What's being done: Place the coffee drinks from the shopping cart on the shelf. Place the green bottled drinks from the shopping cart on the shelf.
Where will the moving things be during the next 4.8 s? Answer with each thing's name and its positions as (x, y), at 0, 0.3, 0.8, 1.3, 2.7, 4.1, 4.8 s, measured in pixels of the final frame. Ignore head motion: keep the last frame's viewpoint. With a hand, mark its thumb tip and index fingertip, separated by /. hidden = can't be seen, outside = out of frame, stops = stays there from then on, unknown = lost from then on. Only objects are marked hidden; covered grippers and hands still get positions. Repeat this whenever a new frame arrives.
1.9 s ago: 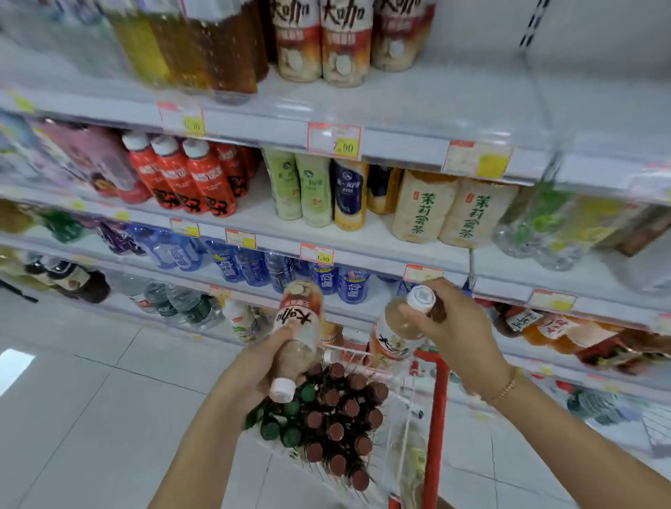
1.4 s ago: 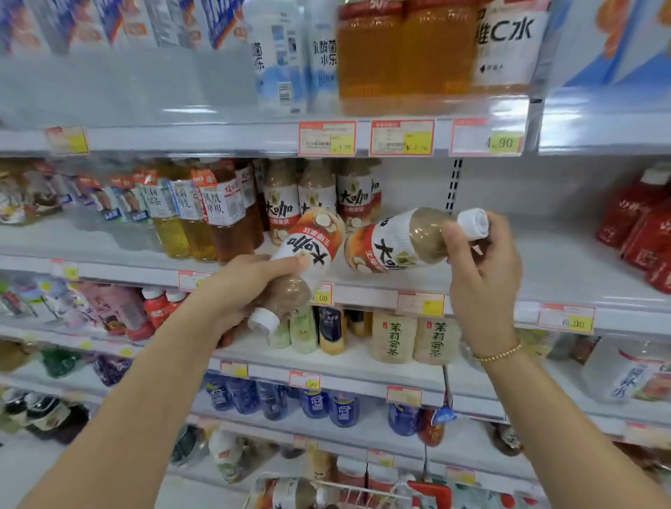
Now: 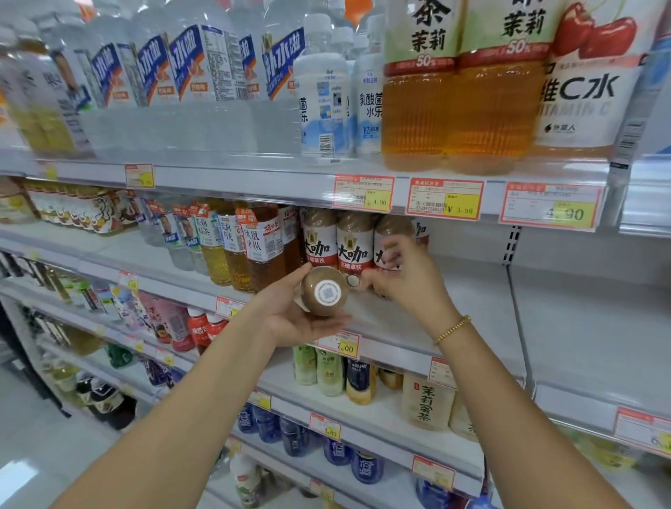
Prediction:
coconut latte bottle with white cap: (323, 291) (325, 276) (301, 259) (301, 254) hidden (302, 253) (302, 253)
coconut latte bottle with white cap: hidden hidden hidden hidden outside (374, 279) (360, 266)
dark Starbucks bottle with green cap: hidden hidden hidden hidden outside (318, 357) (291, 338)
left hand: (320, 264)/(335, 291) (308, 260)/(334, 300) (312, 289)/(293, 265) (312, 285)/(288, 271) outside (332, 329)/(330, 291) (301, 317)/(298, 291)
right hand: (362, 274)/(375, 242) (322, 301)/(314, 258) (288, 241)/(305, 224) (340, 305)/(344, 315) outside (381, 235)/(407, 247) (343, 279)/(375, 242)

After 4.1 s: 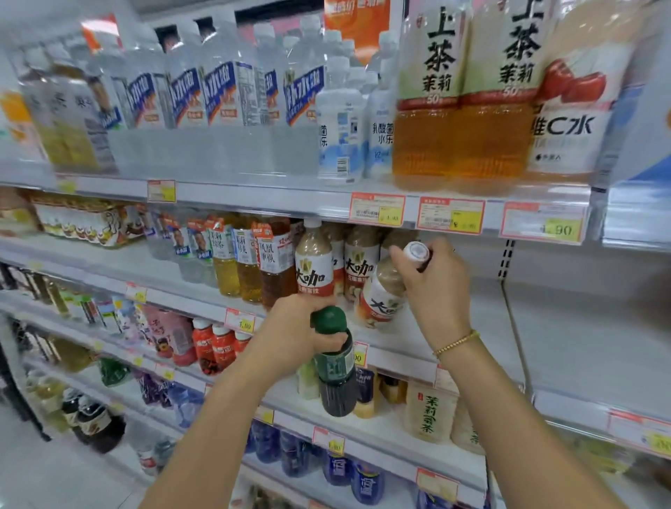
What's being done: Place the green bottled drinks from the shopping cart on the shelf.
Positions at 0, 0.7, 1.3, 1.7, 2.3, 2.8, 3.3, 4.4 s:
coconut latte bottle with white cap: (387, 287) (369, 277) (349, 273) stops
dark Starbucks bottle with green cap: (334, 360) (308, 344) (317, 336) (411, 300) (438, 256) (429, 253) (441, 250) (445, 241)
left hand: (349, 333)/(345, 298) (318, 322)/(316, 298) (330, 312)/(324, 288) (437, 293)/(428, 251) (398, 304)/(390, 266) (391, 304)/(390, 275) (389, 307)/(393, 280) (392, 306)/(395, 284)
right hand: (393, 247)/(416, 258) (353, 290)/(382, 255) (341, 307)/(370, 285) (400, 336)/(406, 288) (426, 272)/(436, 257) (417, 274)/(421, 258) (422, 267)/(451, 261) (426, 269)/(450, 256)

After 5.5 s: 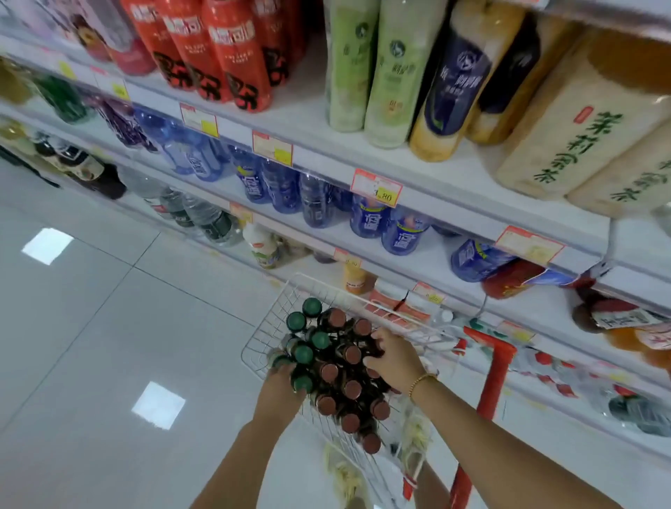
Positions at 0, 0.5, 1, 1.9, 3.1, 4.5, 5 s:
dark Starbucks bottle with green cap: (280, 360) (281, 361) (282, 363) hidden outside outside outside
dark Starbucks bottle with green cap: hidden (314, 336) (323, 329) hidden outside outside outside
left hand: (304, 387)/(301, 366) (288, 373)/(283, 351) (287, 375)/(277, 356) unknown
right hand: (363, 357)/(371, 334) (319, 350)/(314, 325) (317, 334)/(328, 315) unknown

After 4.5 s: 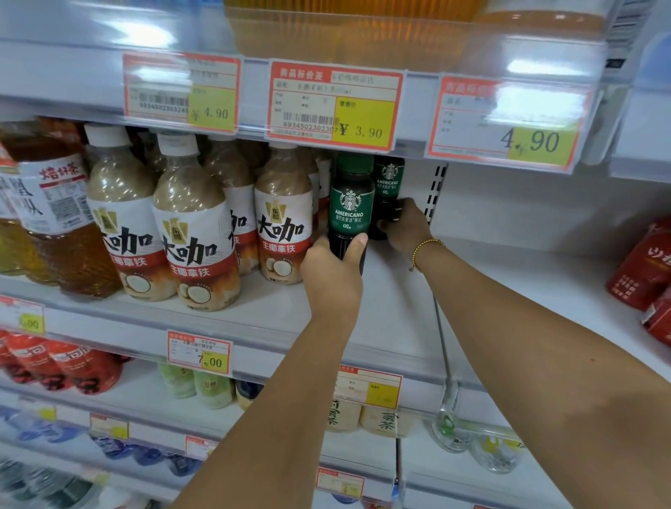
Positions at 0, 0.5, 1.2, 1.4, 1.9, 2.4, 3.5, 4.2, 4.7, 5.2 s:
dark Starbucks bottle with green cap: (350, 210) (352, 210) (345, 199) (347, 196) (345, 204) stops
dark Starbucks bottle with green cap: hidden hidden hidden hidden outside outside outside hidden (350, 280) (335, 273)
dark Starbucks bottle with green cap: hidden hidden hidden hidden hidden outside outside (485, 294) (459, 264) (424, 255)
left hand: (360, 232)/(345, 241) (354, 256)/(339, 256) (306, 281)/(298, 262) (302, 279)/(297, 260) outside outside outside (214, 275)/(183, 204) (324, 211)/(319, 191) (349, 253)/(306, 194)
right hand: (381, 223)/(395, 207) (361, 247)/(353, 225) (337, 231)/(355, 225) (337, 230)/(355, 229) (194, 485)/(217, 481) outside outside (493, 296)/(547, 268) (453, 204)/(468, 198) (390, 289)/(418, 251)

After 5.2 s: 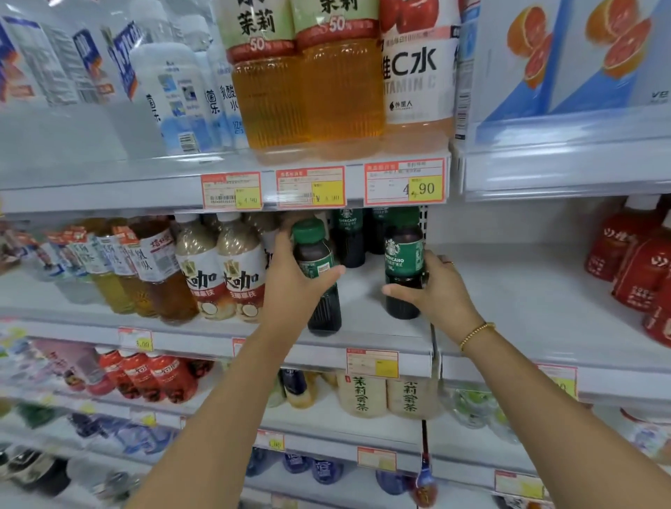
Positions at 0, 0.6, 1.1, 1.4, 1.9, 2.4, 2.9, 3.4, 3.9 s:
dark Starbucks bottle with green cap: (317, 276) (313, 273) (313, 273) (316, 272) (350, 267) (347, 262) (345, 244) (340, 239) (342, 238)
dark Starbucks bottle with green cap: (404, 261) (384, 232) (380, 227) stops
left hand: (344, 267)/(310, 232) (343, 287)/(306, 265) (343, 288)/(310, 264) (346, 298)/(312, 267) (357, 306)/(355, 273) (349, 302)/(337, 272) (349, 289)/(339, 270) (350, 281)/(345, 270) (345, 276)/(345, 268)
right hand: (382, 290)/(403, 259) (374, 250)/(400, 233) (372, 244)/(388, 237) (371, 246)/(390, 233) (360, 290)/(346, 257) (359, 296)/(348, 260) (346, 269)/(356, 250) (346, 265)/(358, 248) (355, 261)/(364, 251)

